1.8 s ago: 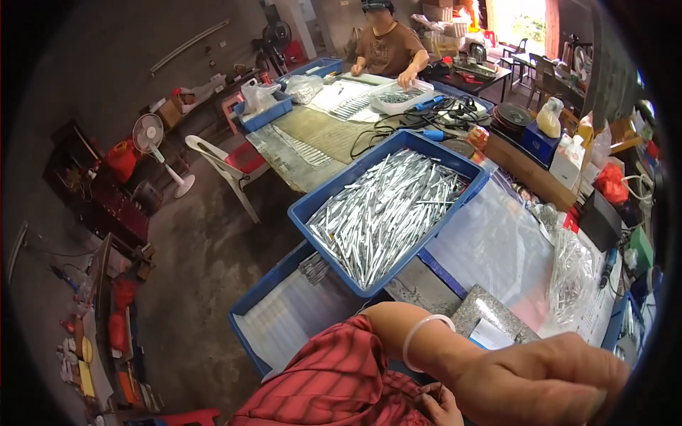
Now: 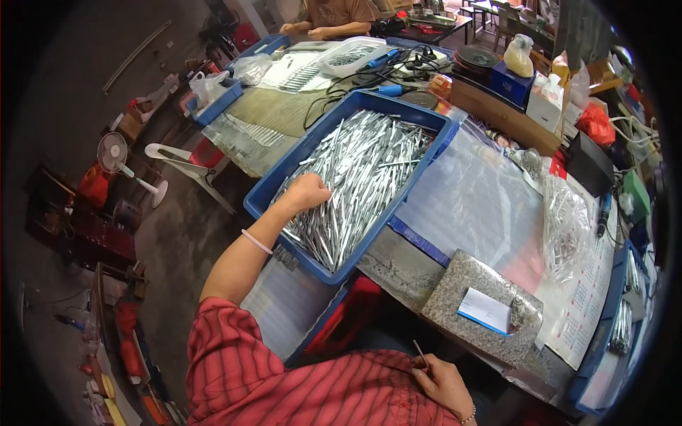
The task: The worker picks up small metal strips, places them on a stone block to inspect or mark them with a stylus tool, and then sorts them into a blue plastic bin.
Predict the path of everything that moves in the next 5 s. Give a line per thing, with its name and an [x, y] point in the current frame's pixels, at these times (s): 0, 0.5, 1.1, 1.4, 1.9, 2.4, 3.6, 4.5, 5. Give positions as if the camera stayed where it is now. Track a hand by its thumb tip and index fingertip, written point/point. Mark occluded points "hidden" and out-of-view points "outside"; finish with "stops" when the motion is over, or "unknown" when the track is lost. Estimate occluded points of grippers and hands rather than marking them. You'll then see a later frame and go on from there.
dark metal stylus tool: [422, 356] [427, 357] [507, 349] [520, 353] [501, 362] [578, 276] [561, 230] [537, 361] [526, 365]
long silver metal strip: hidden [315, 191] [477, 352] [483, 353] [452, 356] [438, 344] [430, 351] [481, 357] [458, 379]
left hand: [324, 194]/[316, 197] [306, 176]/[304, 178] [470, 353]/[479, 341] [461, 354]/[473, 345] [444, 348]/[446, 343] [432, 326]/[433, 329] [430, 325]/[434, 330] [470, 357]/[473, 355] [469, 360]/[471, 361]
right hand: [414, 373]/[417, 362] [419, 370]/[421, 359] [473, 354]/[476, 350] [489, 352]/[489, 352] [477, 365]/[478, 358] [563, 286]/[566, 283] [559, 245]/[559, 243] [497, 365]/[508, 360] [487, 368]/[494, 358]

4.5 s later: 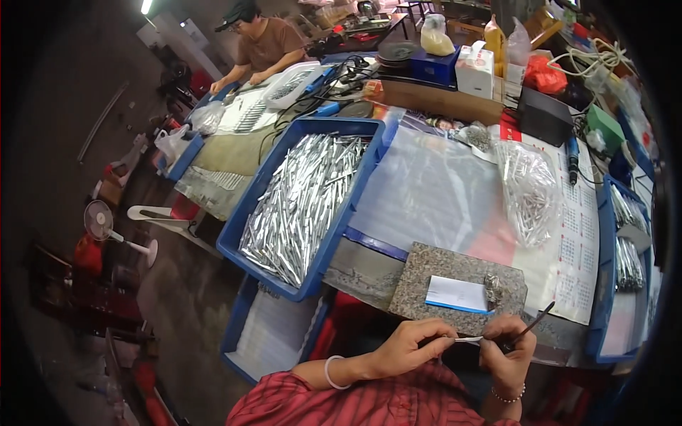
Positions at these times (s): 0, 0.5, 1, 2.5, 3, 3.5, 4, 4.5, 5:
dark metal stylus tool: [525, 330] [513, 337] [505, 332] [474, 365] [439, 381] [463, 386] [522, 326] [522, 327] [529, 316]
long silver metal strip: [460, 340] [441, 366] [433, 352] [437, 334] [430, 332] [440, 336] [450, 302] stops
short silver-white sleeve piece: [472, 340] [478, 343] [480, 324] [439, 335] [431, 333] [443, 337] hidden hidden hidden
left hand: [448, 342]/[453, 339] [447, 345]/[452, 346] [430, 324]/[441, 324] [429, 321]/[438, 324] [425, 320]/[432, 323] [431, 331]/[438, 326] [434, 302]/[439, 294] [430, 307]/[438, 298] [428, 309]/[439, 297]
right hand: [481, 344]/[490, 337] [469, 350]/[474, 338] [466, 342]/[467, 332] [452, 361]/[449, 339] [441, 358]/[438, 340] [457, 358]/[456, 344] [508, 320]/[495, 303] [503, 325]/[500, 302] [517, 301]/[501, 289]

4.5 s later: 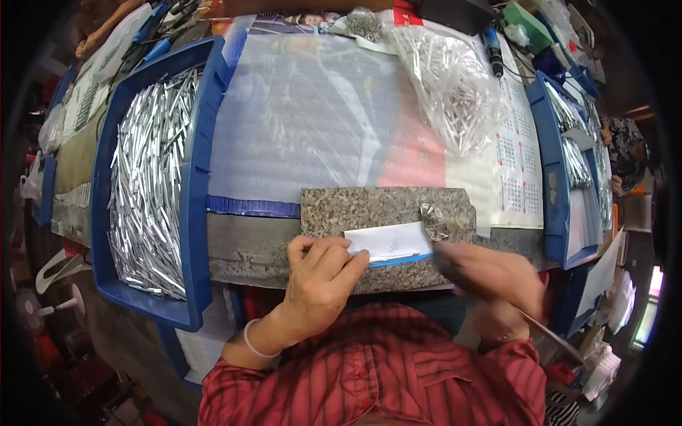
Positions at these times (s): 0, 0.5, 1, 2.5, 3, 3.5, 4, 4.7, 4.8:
dark metal stylus tool: [514, 309] [522, 294] [437, 275] [457, 269] [488, 273] [459, 279] [453, 283] [431, 288] [431, 288]
long silver metal strip: [384, 261] [380, 260] [367, 264] [371, 261] [380, 269] [374, 309] [367, 312] [353, 315] [352, 316]
left hand: [359, 267]/[366, 256] [357, 272]/[367, 255] [349, 270]/[351, 259] [343, 264]/[343, 258] [330, 284]/[328, 279] [342, 320]/[338, 319] [337, 324]/[334, 320] [327, 321]/[334, 314] [326, 322]/[334, 314]
right hand: [487, 312]/[469, 267] [504, 279]/[465, 246] [396, 272]/[396, 263] [442, 268]/[432, 258] [468, 275]/[451, 264] [413, 301]/[414, 291] [406, 302]/[406, 295] [387, 306]/[386, 299] [387, 305]/[385, 299]

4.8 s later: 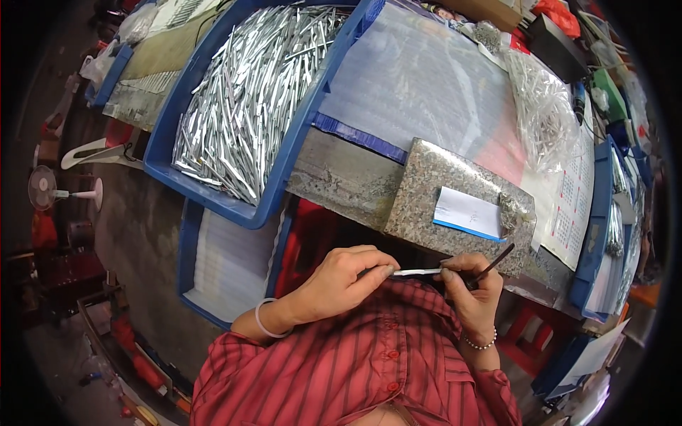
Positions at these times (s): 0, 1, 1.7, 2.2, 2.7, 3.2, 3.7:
dark metal stylus tool: [487, 269] [519, 260] [514, 261] [515, 246] [546, 293] [451, 277] [418, 281]
long silver metal strip: [410, 273] [440, 260] [451, 220] [452, 221] [376, 278] [216, 196] hidden
left hand: [386, 269]/[393, 266] [409, 263]/[421, 252] [433, 230]/[439, 221] [432, 229]/[439, 219] [340, 273]/[337, 267] [212, 210]/[209, 211] [163, 226]/[162, 218]
right hand: [443, 274]/[444, 267] [474, 259]/[476, 256] [492, 245]/[478, 223] [485, 231]/[475, 217] [536, 291]/[515, 286] [430, 281]/[416, 279] [405, 291]/[397, 286]

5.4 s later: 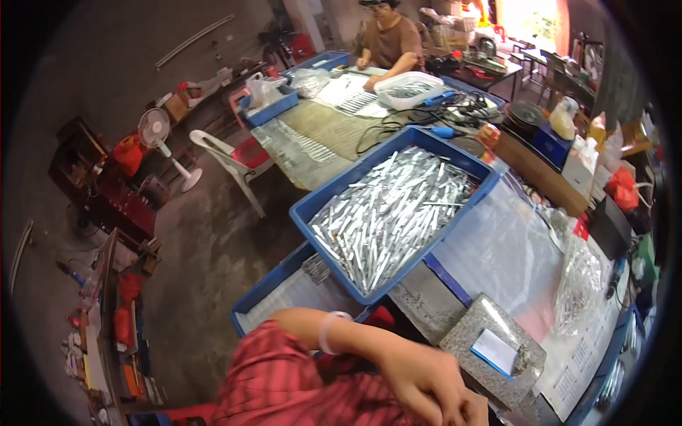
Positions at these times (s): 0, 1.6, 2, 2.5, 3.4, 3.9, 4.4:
dark metal stylus tool: hidden [487, 370] [533, 390] [519, 386] [492, 384] [492, 385] [474, 298]
long silver metal strip: hidden hidden [472, 384] [476, 371] [456, 369] [453, 362] [445, 367]
left hand: [434, 417]/[437, 411] [398, 296]/[402, 290] [448, 381]/[455, 376] [464, 363]/[477, 356] [451, 356]/[462, 350] [444, 342]/[452, 341] [441, 344]/[449, 345]
right hand: [451, 403]/[448, 395] [456, 381]/[467, 366] [502, 386]/[504, 389] [485, 385]/[487, 387] [460, 386]/[464, 385] [479, 384]/[485, 374] [490, 330]/[498, 308]

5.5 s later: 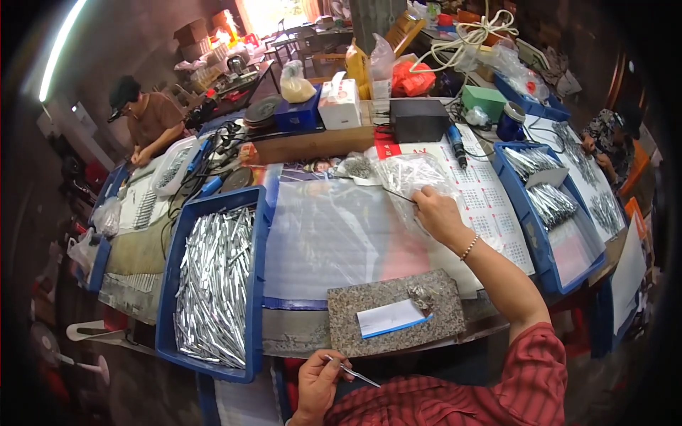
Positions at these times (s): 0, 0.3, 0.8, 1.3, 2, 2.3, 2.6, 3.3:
dark metal stylus tool: [406, 198] [415, 199] [422, 308] [390, 356] [418, 339] [424, 337] [427, 333] [444, 341]
long silver metal strip: [354, 373] [356, 371] [369, 371] [372, 361] [374, 372] [375, 371] [375, 368] [393, 378]
short silver-white sleeve piece: hidden hidden hidden hidden [376, 352] [382, 350] [385, 347] [400, 352]
left hand: [333, 361]/[340, 358] [340, 356]/[346, 355] [356, 358]/[363, 349] [377, 364]/[375, 358] [358, 356]/[366, 346] [356, 352]/[368, 342] [363, 351]/[373, 345] [376, 357]/[386, 347]
right hand: [418, 207]/[418, 203] [422, 209]/[425, 205] [414, 334]/[413, 312] [385, 368]/[380, 351] [394, 360]/[388, 352] [400, 356]/[393, 350] [402, 356]/[395, 349] [412, 360]/[407, 352]

